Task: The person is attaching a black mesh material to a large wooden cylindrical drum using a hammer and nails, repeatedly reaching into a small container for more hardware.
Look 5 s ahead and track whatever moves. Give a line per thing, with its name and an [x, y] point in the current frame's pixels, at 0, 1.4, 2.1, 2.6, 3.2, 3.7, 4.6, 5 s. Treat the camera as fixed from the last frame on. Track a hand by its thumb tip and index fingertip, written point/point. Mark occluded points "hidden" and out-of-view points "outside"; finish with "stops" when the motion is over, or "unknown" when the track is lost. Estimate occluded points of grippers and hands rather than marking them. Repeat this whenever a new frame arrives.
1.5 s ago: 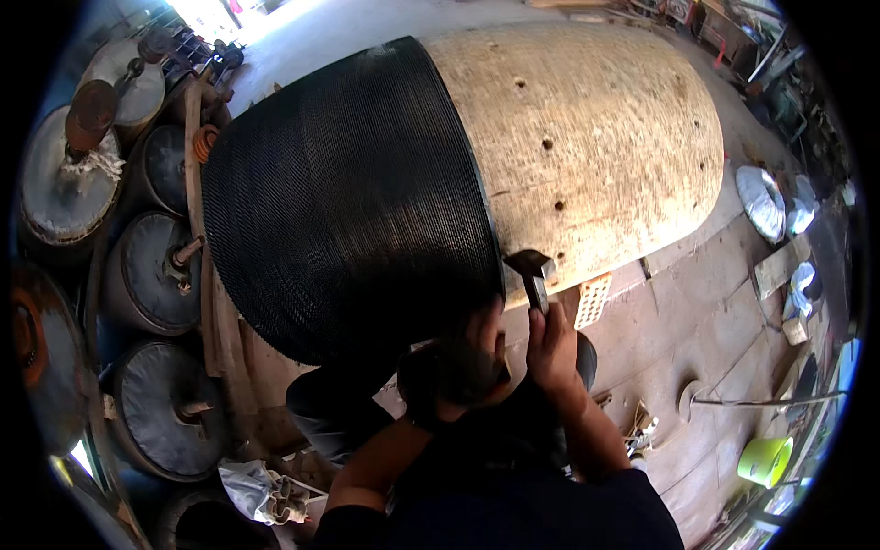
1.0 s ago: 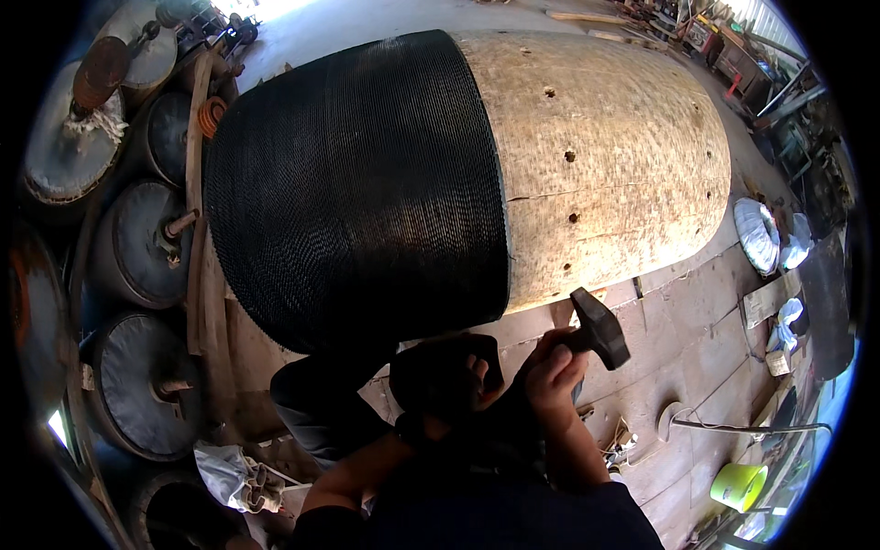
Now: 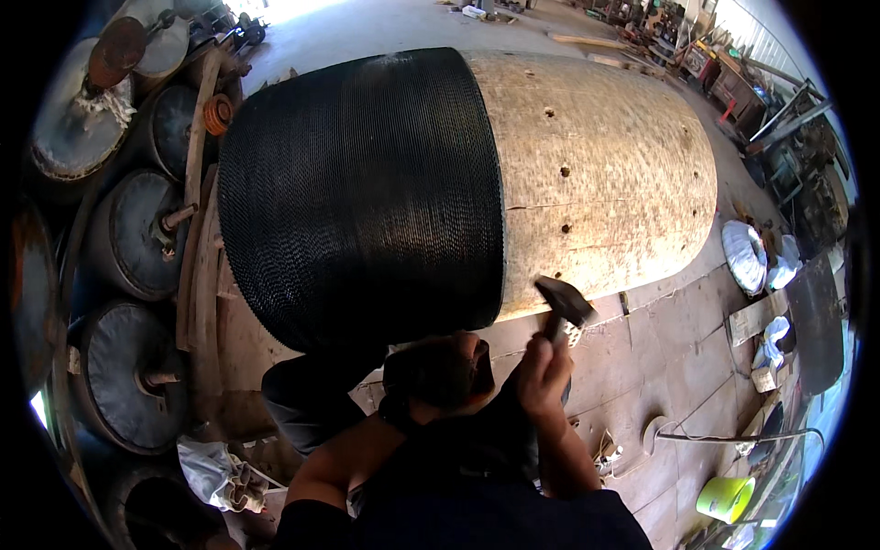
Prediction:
steel hammer: [561, 309] [548, 306] [568, 345] [527, 326] [518, 321] [517, 319] [569, 364] [583, 375]
large wooden drum half covered in black mesh: [474, 191] [474, 191] [476, 203] [465, 214] stops
left hand: [474, 358]/[470, 346] [447, 222]/[457, 203] [448, 221]/[455, 203] [493, 310]/[509, 288] [488, 309]/[499, 272] [487, 323]/[481, 281] [461, 399]/[462, 385] [469, 401]/[467, 386]
right hand: [542, 339]/[536, 343] [532, 336]/[531, 338] [534, 343]/[541, 325] [516, 356]/[521, 363] [509, 355]/[515, 353] [512, 351]/[519, 347] [538, 379]/[529, 373] [550, 389]/[533, 380]

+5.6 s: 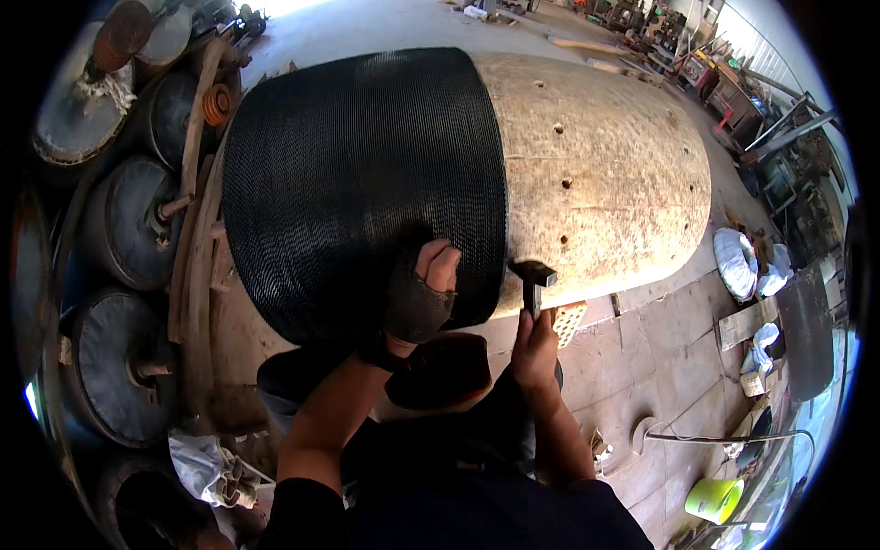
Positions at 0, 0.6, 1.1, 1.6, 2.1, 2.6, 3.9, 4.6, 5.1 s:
steel hammer: [532, 283] [536, 284] [567, 296] [540, 293] [570, 319] [532, 303] [523, 321] [525, 318] [564, 361]
large wooden drum half covered in black mesh: [473, 190] [473, 190] [473, 190] [473, 190] [473, 190] [478, 207] [475, 217] stops
left hand: [450, 273]/[458, 258] [435, 219]/[446, 202] [434, 213]/[445, 196] [438, 212]/[448, 195] [434, 216]/[445, 197] [428, 214]/[439, 195] [497, 304]/[507, 268] [475, 381]/[479, 360] [461, 397]/[463, 381]
right hand: [525, 314]/[530, 320] [532, 312]/[514, 337] [542, 317]/[542, 319] [533, 327]/[537, 322] [541, 338]/[540, 338] [524, 326]/[533, 321] [519, 353]/[525, 349] [517, 350]/[522, 350] [527, 365]/[525, 357]

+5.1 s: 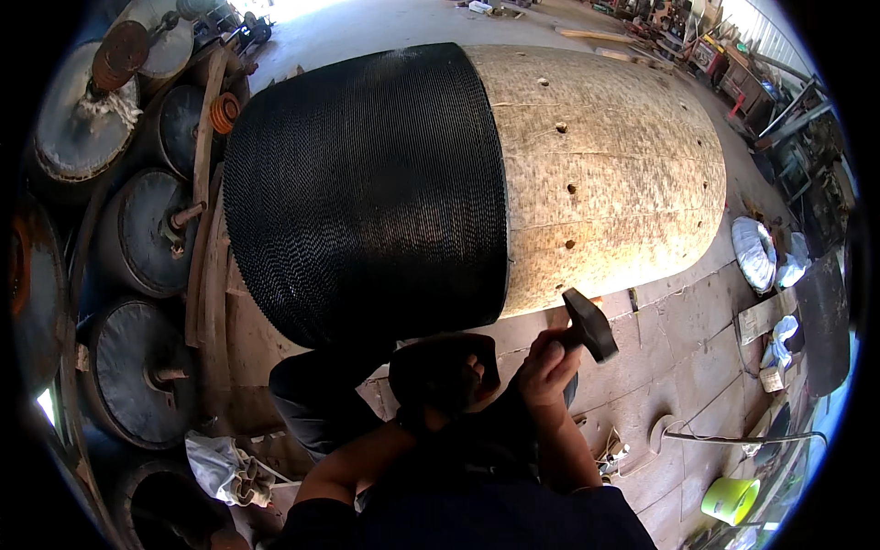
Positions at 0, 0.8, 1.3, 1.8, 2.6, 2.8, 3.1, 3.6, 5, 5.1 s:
steel hammer: [584, 329] [561, 295] [545, 295] [581, 323] [541, 300] [540, 316] [538, 320] [540, 321] [540, 320] [567, 348]
large wooden drum half covered in black mesh: [478, 190] [478, 190] [478, 190] [478, 190] [486, 207] [486, 216] stops
left hand: [475, 384]/[477, 366] [487, 342]/[494, 311] [442, 228]/[460, 205] [444, 225]/[455, 206] [432, 215]/[453, 190] [471, 267]/[483, 239] [503, 309]/[519, 284] [511, 303]/[516, 268] [494, 394]/[496, 376] [491, 401]/[493, 385]
right hand: [543, 335]/[540, 328] [546, 326]/[543, 324] [535, 331]/[538, 330] [543, 333]/[545, 332] [534, 328]/[545, 326] [532, 347]/[541, 351] [531, 353]/[538, 356] [534, 353]/[537, 350] [536, 355]/[539, 356] [539, 365]/[543, 360]

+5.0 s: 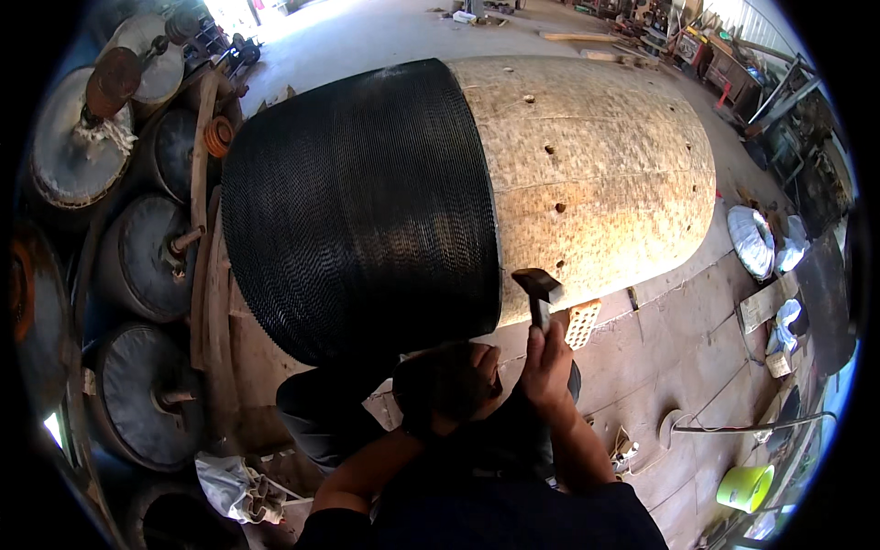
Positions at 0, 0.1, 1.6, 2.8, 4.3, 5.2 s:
steel hammer: [538, 294] [569, 320] [578, 323] [538, 315] [527, 323] [528, 322]
left hand: [494, 380]/[495, 360] [492, 389]/[493, 372] [499, 378]/[494, 367] [457, 271]/[473, 246] [479, 394]/[478, 379] [489, 396]/[482, 383]
right hand: [535, 332]/[539, 333] [539, 340]/[543, 336] [549, 338]/[549, 337] [528, 344]/[541, 345] [524, 358]/[529, 354] [528, 355]/[531, 357]

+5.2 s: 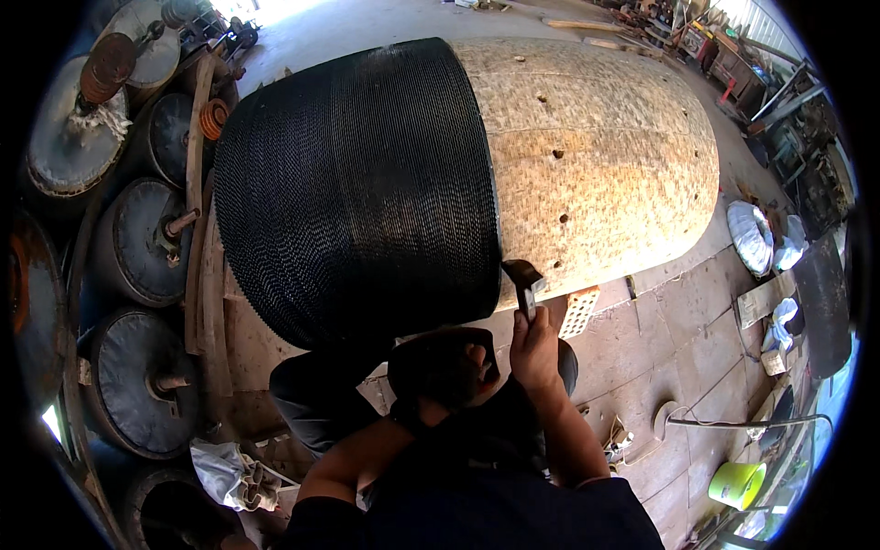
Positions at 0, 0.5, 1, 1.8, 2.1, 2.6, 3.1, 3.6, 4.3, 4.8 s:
steel hammer: [525, 283] [530, 291] [573, 325] [537, 284] [528, 295] [532, 317] [526, 325] [529, 324] [538, 331] [560, 346]
large wooden drum half covered in black mesh: [472, 186] [472, 186] [472, 186] [472, 186] [478, 203] [499, 255] stops
left hand: [484, 368]/[477, 354] [450, 232]/[452, 226] [448, 231]/[462, 215] [450, 221]/[463, 201] [442, 220]/[456, 197] [496, 314]/[507, 289] [495, 312]/[506, 283] [514, 313]/[513, 281] [507, 385]/[509, 358] [491, 404]/[490, 391]
right hand: [527, 319]/[529, 322] [528, 322]/[535, 324] [541, 335]/[537, 336] [528, 316]/[535, 319] [524, 324]/[534, 322] [524, 350]/[532, 354] [519, 356]/[527, 357] [528, 358]/[536, 354] [538, 364]/[543, 355] [539, 361]/[545, 359]

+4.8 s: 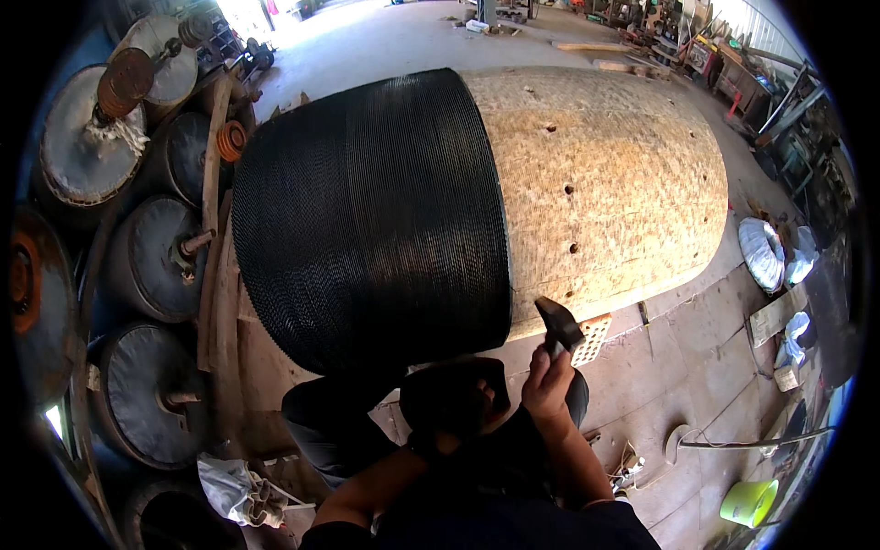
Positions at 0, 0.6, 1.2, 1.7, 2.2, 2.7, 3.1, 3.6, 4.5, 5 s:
steel hammer: [558, 329] [561, 336] [582, 342] [546, 314] [575, 339] [544, 330] [537, 342] [535, 346] [534, 342] [559, 363]
large wooden drum half covered in black mesh: [484, 212] [484, 212] [484, 212] [484, 212] [484, 212] [494, 233] [484, 237] stops
left hand: [488, 403]/[488, 390] [490, 404]/[487, 393] [485, 352]/[485, 338] [451, 271]/[464, 255] [447, 267]/[461, 255] [450, 277]/[461, 265] [503, 337]/[516, 317] [511, 334]/[516, 302] [492, 420]/[493, 406] [492, 416]/[490, 408]
right hand: [536, 345]/[542, 343] [532, 348]/[539, 344] [541, 350]/[545, 345] [539, 351]/[544, 353] [546, 352]/[551, 349] [536, 358]/[548, 357] [535, 373]/[540, 370] [533, 376]/[536, 372] [536, 377]/[542, 377] [548, 391]/[544, 389]

